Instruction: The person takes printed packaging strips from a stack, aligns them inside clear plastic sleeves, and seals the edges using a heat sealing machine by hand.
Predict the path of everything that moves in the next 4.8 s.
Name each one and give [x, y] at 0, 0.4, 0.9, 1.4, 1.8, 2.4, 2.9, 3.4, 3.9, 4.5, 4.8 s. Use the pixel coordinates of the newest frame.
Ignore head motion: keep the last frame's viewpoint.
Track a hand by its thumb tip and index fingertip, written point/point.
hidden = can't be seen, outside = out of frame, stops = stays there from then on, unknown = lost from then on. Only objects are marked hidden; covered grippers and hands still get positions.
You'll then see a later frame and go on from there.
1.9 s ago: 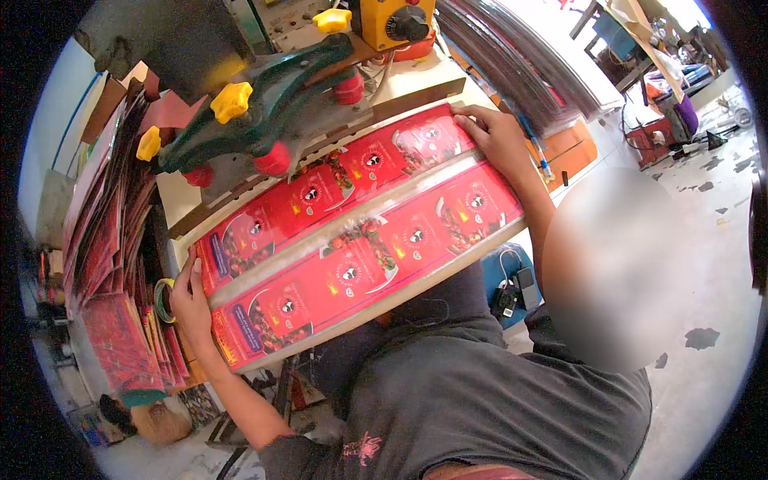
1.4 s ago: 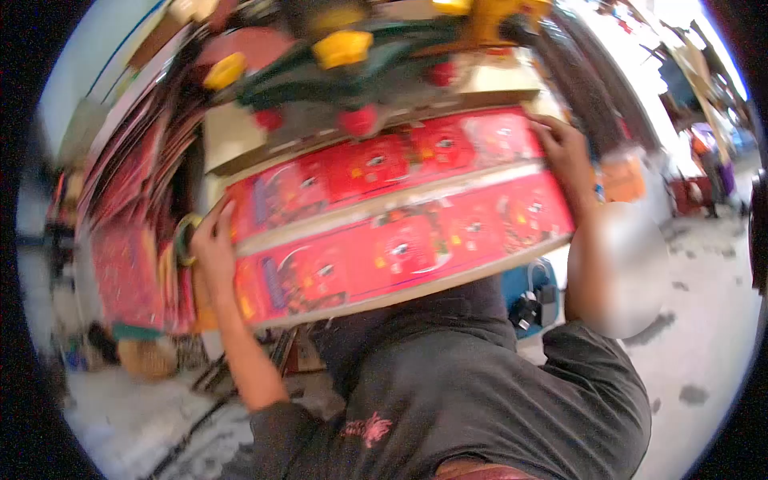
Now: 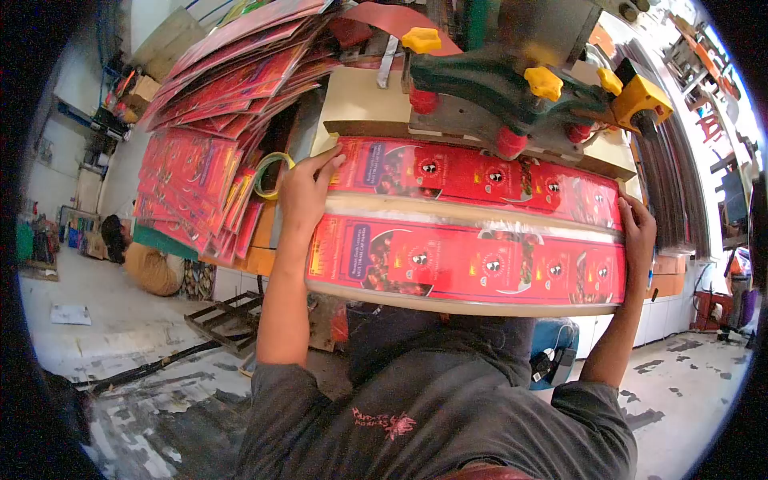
red printed strip in clear sleeve: [486, 180] [512, 181] [512, 179] [511, 180] [506, 180] [494, 181] [511, 183] [512, 183] [514, 181] [496, 179] [496, 179]
left hand: [341, 159]/[336, 148] [342, 156]/[337, 146] [341, 157]/[336, 145] [341, 155]/[333, 146] [337, 160]/[331, 150] [340, 178]/[337, 168] [342, 183]/[331, 163] [344, 185]/[335, 163] stops
right hand: [624, 202]/[622, 196] [625, 205]/[625, 199] [623, 202]/[623, 195] [623, 202]/[623, 196] [624, 202]/[622, 196] [623, 220]/[618, 209] stops

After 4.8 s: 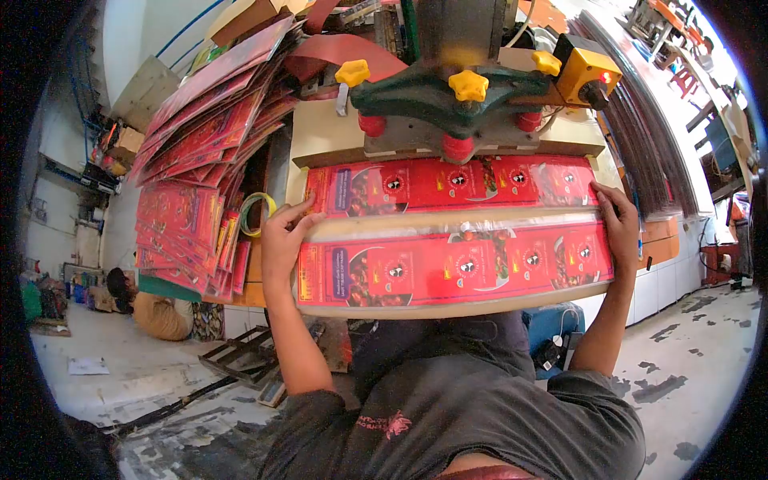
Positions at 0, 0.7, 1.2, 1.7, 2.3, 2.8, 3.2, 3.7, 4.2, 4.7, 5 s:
red printed strip in clear sleeve: [456, 184] [475, 182] [474, 182] [471, 182] [469, 183] [473, 200] [453, 256] [417, 274] [408, 308] [449, 312] [477, 285]
left hand: [319, 216]/[310, 197] [315, 211]/[308, 196] [316, 207]/[306, 194] [312, 206]/[303, 190] [314, 206]/[306, 191] [294, 213]/[289, 196] [290, 272]/[296, 256] [291, 279]/[299, 257] [294, 281]/[305, 263] [305, 283]/[311, 261] [313, 286]/[319, 271]
right hand: [603, 196]/[596, 186] [605, 197]/[598, 187] [604, 194]/[599, 183] [603, 191]/[600, 172] [603, 191]/[606, 164] [625, 213]/[633, 172] [631, 233]/[640, 195] [377, 236]/[368, 205] [254, 231]/[252, 223] [268, 253]/[271, 223] [271, 242]/[280, 228]

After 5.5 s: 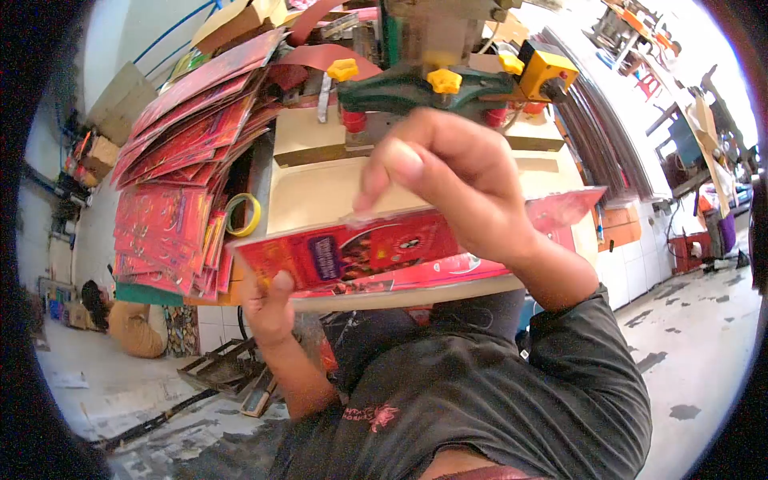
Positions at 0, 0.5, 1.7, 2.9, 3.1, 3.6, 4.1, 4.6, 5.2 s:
red printed strip in clear sleeve: [426, 238] [396, 247] [388, 241] [455, 223] [455, 223] [426, 231] [434, 228] [427, 244] [362, 220]
thin clear plastic offcut: [360, 216] [588, 177] [553, 169] [433, 317] [418, 313] [198, 357] hidden hidden hidden
left hand: [286, 272]/[280, 247] [205, 291]/[195, 268] [197, 291]/[188, 264] [362, 314]/[356, 265] [419, 356]/[408, 310] [182, 339]/[178, 320] [289, 344]/[282, 310] [418, 324]/[418, 294] [339, 283]/[338, 290]
right hand: [398, 151]/[384, 188] [617, 175]/[622, 173] [573, 166]/[571, 163] [476, 340]/[471, 335] [462, 329]/[449, 320] [472, 225]/[478, 189] [483, 209]/[490, 191] [507, 233]/[520, 225] [485, 266]/[483, 249]

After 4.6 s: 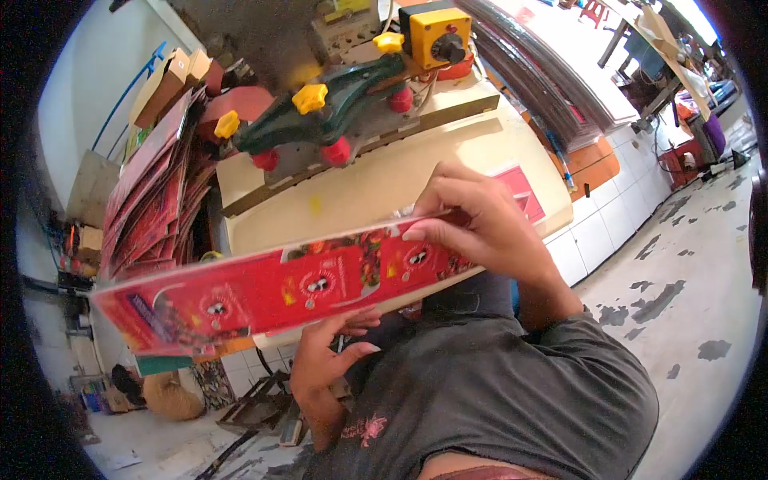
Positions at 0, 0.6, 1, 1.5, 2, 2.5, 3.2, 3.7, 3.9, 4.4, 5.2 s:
red printed strip in clear sleeve: [322, 276] [257, 272] [307, 156] [395, 212] [416, 215] [416, 242] [412, 228] [409, 233] [409, 232] [409, 230] [424, 214]
left hand: [371, 339]/[369, 308] [276, 324]/[285, 327] [302, 318]/[287, 328] [333, 299]/[320, 309] [338, 279]/[335, 273] outside/[525, 477] outside outside outside outside [336, 407]/[353, 384]
right hand: [417, 233]/[433, 218] [397, 278]/[394, 258] [382, 312]/[390, 291] [428, 263]/[403, 251] [471, 175]/[453, 173] [493, 173]/[478, 158] [528, 169]/[513, 155] [525, 170]/[510, 155] [524, 171]/[510, 155] [527, 172]/[512, 155] [546, 170]/[533, 152]

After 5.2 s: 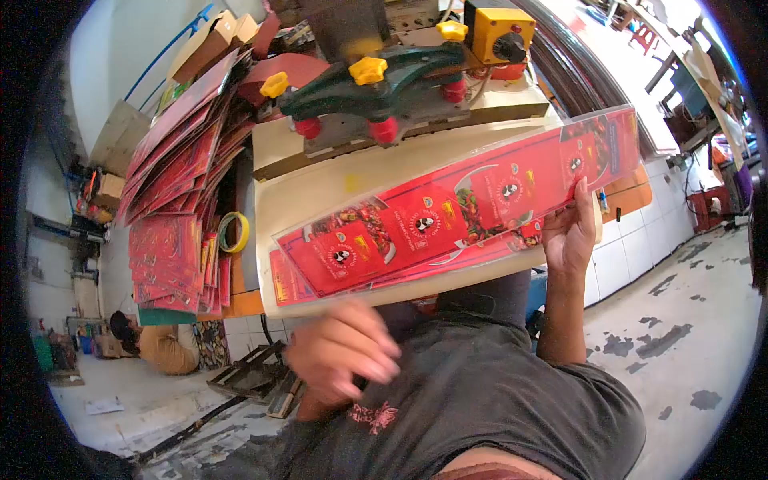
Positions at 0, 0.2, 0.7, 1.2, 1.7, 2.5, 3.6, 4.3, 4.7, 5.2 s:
red printed strip in clear sleeve: [462, 208] [461, 206] [446, 201] [424, 201] [414, 174] [409, 169] [386, 174] [408, 168] stops
left hand: [347, 390]/[369, 369] [232, 298]/[236, 283] [250, 257]/[256, 248] [245, 228]/[253, 225] [270, 199]/[264, 190] stops
right hand: [588, 186]/[577, 165] [587, 182]/[579, 166] [541, 196]/[532, 183] [591, 171]/[575, 168] [542, 146]/[540, 135] [538, 144]/[536, 138] stops

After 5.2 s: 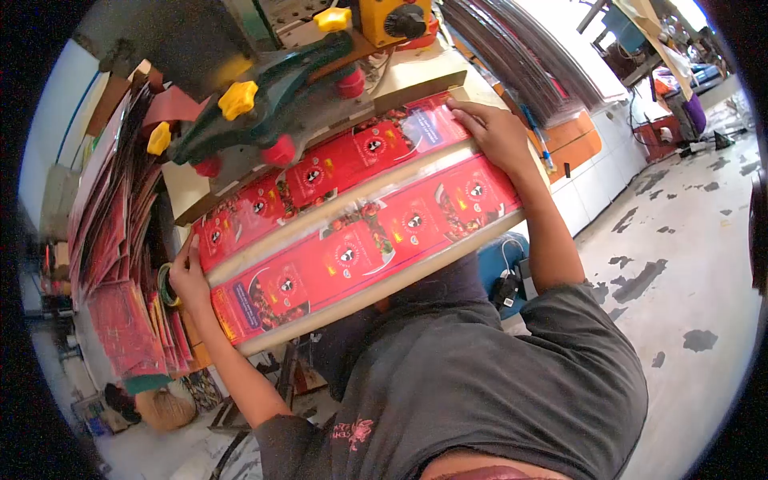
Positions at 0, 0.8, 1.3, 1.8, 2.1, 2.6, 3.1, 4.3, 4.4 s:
red printed strip in clear sleeve: [318, 175] [304, 186] [314, 178] stops
left hand: [194, 240]/[190, 234] [193, 243]/[189, 237] [205, 264]/[200, 254] [203, 265]/[198, 253] [204, 263]/[198, 253] [204, 263]/[197, 253] [205, 263]/[198, 254] [199, 244]/[192, 237] [200, 245]/[193, 238]
right hand: [457, 116]/[453, 107] [456, 112]/[451, 102] [474, 131]/[467, 120] [471, 129]/[464, 117] [471, 129]/[465, 118] [471, 128]/[465, 118] [473, 128]/[468, 117] [451, 112]/[449, 102] [452, 111]/[450, 102]

